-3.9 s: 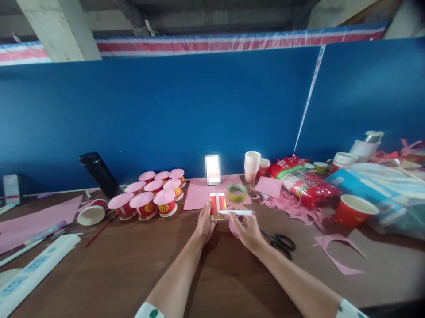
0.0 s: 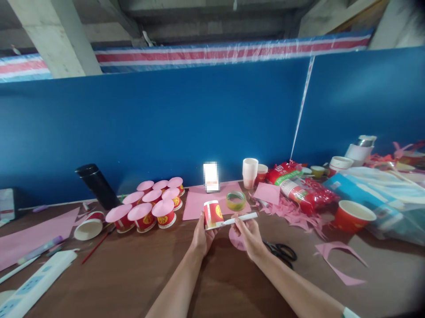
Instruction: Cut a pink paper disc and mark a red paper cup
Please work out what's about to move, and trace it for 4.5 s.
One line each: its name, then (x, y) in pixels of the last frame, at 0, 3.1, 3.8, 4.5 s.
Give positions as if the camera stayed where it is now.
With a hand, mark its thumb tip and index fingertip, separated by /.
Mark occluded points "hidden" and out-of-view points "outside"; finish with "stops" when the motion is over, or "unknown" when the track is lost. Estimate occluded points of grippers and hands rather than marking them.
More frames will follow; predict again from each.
right hand: (235, 217)/(233, 220) (230, 225)/(232, 233) (229, 223)/(231, 231) (230, 221)/(232, 230)

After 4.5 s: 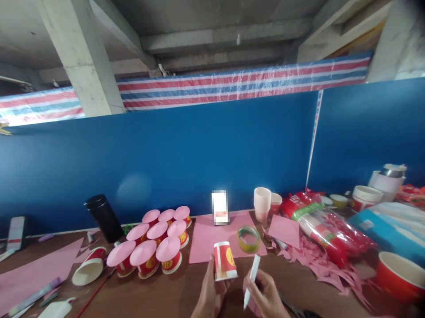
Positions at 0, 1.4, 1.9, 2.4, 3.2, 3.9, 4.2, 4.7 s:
right hand: (246, 277)/(248, 289) (248, 273)/(251, 285) (248, 273)/(252, 285) (248, 274)/(253, 285) (248, 272)/(252, 283) (250, 271)/(252, 281) stops

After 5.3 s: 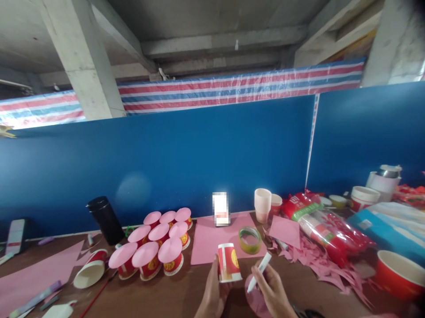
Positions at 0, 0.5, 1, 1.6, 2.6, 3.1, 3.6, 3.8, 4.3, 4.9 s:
white marker pen: (259, 272) (262, 275) (262, 271) (266, 268) (268, 277) (267, 278) (264, 282) (263, 282) (262, 285) (260, 278)
right hand: (252, 268)/(255, 275) (252, 270)/(257, 278) (255, 266)/(256, 273) (260, 261)/(261, 275) (262, 273)/(256, 262) (260, 276)/(254, 267) (259, 280)/(252, 270) (258, 280)/(252, 274) (256, 282)/(251, 281) (254, 275)/(251, 274)

